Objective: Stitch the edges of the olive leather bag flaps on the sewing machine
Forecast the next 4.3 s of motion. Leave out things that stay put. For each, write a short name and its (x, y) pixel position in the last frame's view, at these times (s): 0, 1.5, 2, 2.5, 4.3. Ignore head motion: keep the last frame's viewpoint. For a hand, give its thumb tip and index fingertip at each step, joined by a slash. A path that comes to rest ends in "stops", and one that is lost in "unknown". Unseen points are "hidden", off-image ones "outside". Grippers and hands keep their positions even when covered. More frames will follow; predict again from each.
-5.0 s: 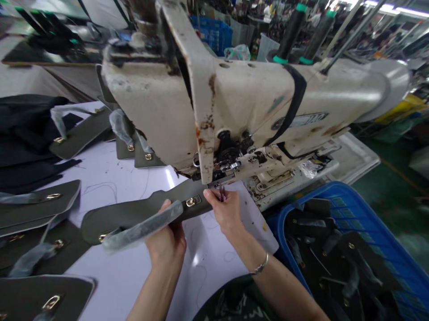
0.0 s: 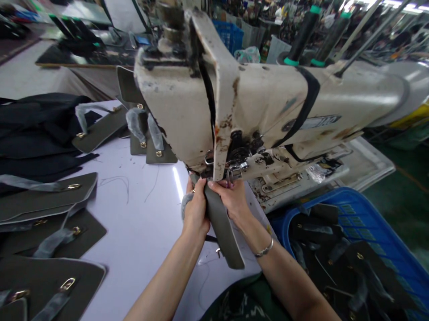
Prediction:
olive leather bag flap with wrapped handle: (220, 223) (218, 217) (188, 227) (196, 226) (199, 230)
pink thread snips: (228, 184) hidden hidden (212, 229) (256, 211)
sewing machine handwheel: (412, 92) hidden hidden outside outside
left hand: (206, 178)/(202, 172) (203, 180)/(204, 179) (185, 189)/(176, 181) (198, 206)/(198, 196) (169, 294)/(183, 302)

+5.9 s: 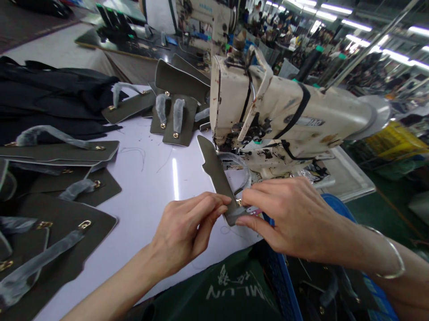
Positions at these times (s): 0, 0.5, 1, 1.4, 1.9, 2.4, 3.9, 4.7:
olive leather bag flap with wrapped handle: (219, 180) (219, 176) (219, 179) (219, 177) (220, 173) (232, 187) (241, 191) (244, 192)
pink thread snips: (248, 211) (239, 215) (251, 202) (243, 207) (256, 223) (266, 202) (277, 185) (271, 185)
left hand: (221, 210)/(229, 209) (223, 210)/(230, 212) (220, 206)/(231, 201) (221, 207)/(231, 203) (214, 192)/(223, 192) (237, 184)/(238, 189) (247, 180)/(243, 190) (250, 181)/(245, 193)
right hand: (239, 217)/(249, 211) (232, 223)/(241, 213) (241, 214)/(249, 203) (231, 215)/(241, 207) (247, 209)/(240, 203) (246, 206)/(247, 199) (256, 203)/(259, 189) (259, 196)/(263, 182)

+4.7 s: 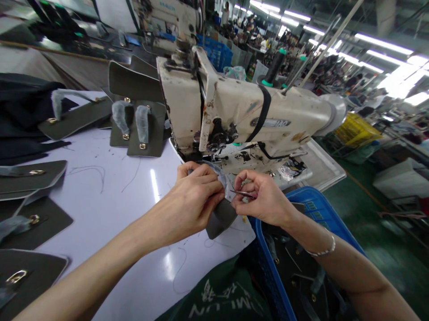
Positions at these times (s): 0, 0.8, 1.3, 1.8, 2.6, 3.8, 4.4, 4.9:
olive leather bag flap with wrapped handle: (217, 205) (218, 204) (217, 203) (197, 178) (212, 175) (213, 173) stops
pink thread snips: (245, 193) (247, 185) (248, 188) (255, 174) (266, 186) (265, 187) (264, 188) (270, 196)
left hand: (221, 193)/(218, 206) (222, 194)/(221, 206) (220, 195)/(221, 207) (220, 194)/(219, 197) (228, 182)/(228, 183) stops
right hand: (233, 207)/(237, 191) (235, 207)/(238, 184) (232, 214)/(237, 189) (236, 184)/(245, 170) (250, 189)/(246, 170) (249, 188)/(248, 169) (247, 189)/(249, 169) (253, 186)/(256, 167)

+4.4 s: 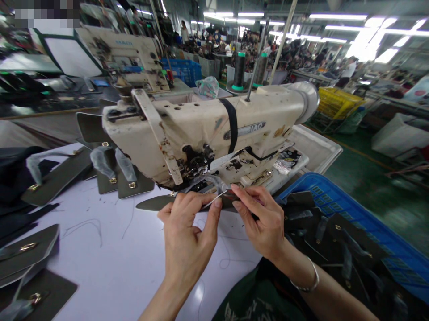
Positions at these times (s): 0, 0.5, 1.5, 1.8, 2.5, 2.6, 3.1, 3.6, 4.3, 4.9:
pink thread snips: (256, 199) (263, 207) (251, 194) (249, 192) (257, 201) (257, 201) (250, 192) (256, 194) (246, 191) (249, 192)
left hand: (218, 202)/(220, 204) (218, 202)/(219, 204) (217, 199)/(221, 196) (219, 201)/(222, 200) (214, 199)/(218, 200) stops
right hand: (240, 205)/(235, 186) (245, 200)/(241, 181) (234, 201)/(229, 187) (237, 201)/(230, 188) (237, 203)/(234, 187) (240, 205)/(236, 189) (235, 203)/(230, 187) (242, 204)/(234, 189) (231, 203)/(225, 188) (232, 201)/(226, 189)

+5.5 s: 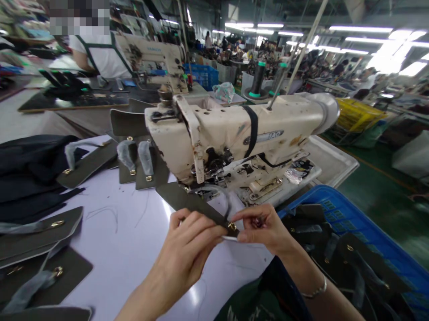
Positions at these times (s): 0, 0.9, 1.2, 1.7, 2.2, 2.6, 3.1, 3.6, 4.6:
olive leather bag flap with wrapped handle: (198, 207) (184, 203) (184, 203) (184, 203) (184, 203) hidden hidden hidden hidden
olive leather bag flap with wrapped handle: (34, 231) (34, 231) outside (158, 249) (169, 235) (158, 205) (161, 190) (167, 186) (165, 184)
pink thread snips: (257, 222) (198, 244) (203, 250) (199, 236) (194, 218) (221, 212) (216, 203) (213, 198) (209, 203)
left hand: (215, 237)/(227, 235) (113, 223)/(113, 211) (61, 226)/(58, 226) (129, 305)/(160, 280) (166, 241)/(167, 232) (165, 210)/(157, 204) (171, 193)/(166, 193) (171, 183)/(165, 180) (169, 182)/(165, 179)
right hand: (236, 242)/(230, 224) (187, 251)/(186, 235) (187, 251)/(197, 270) unknown

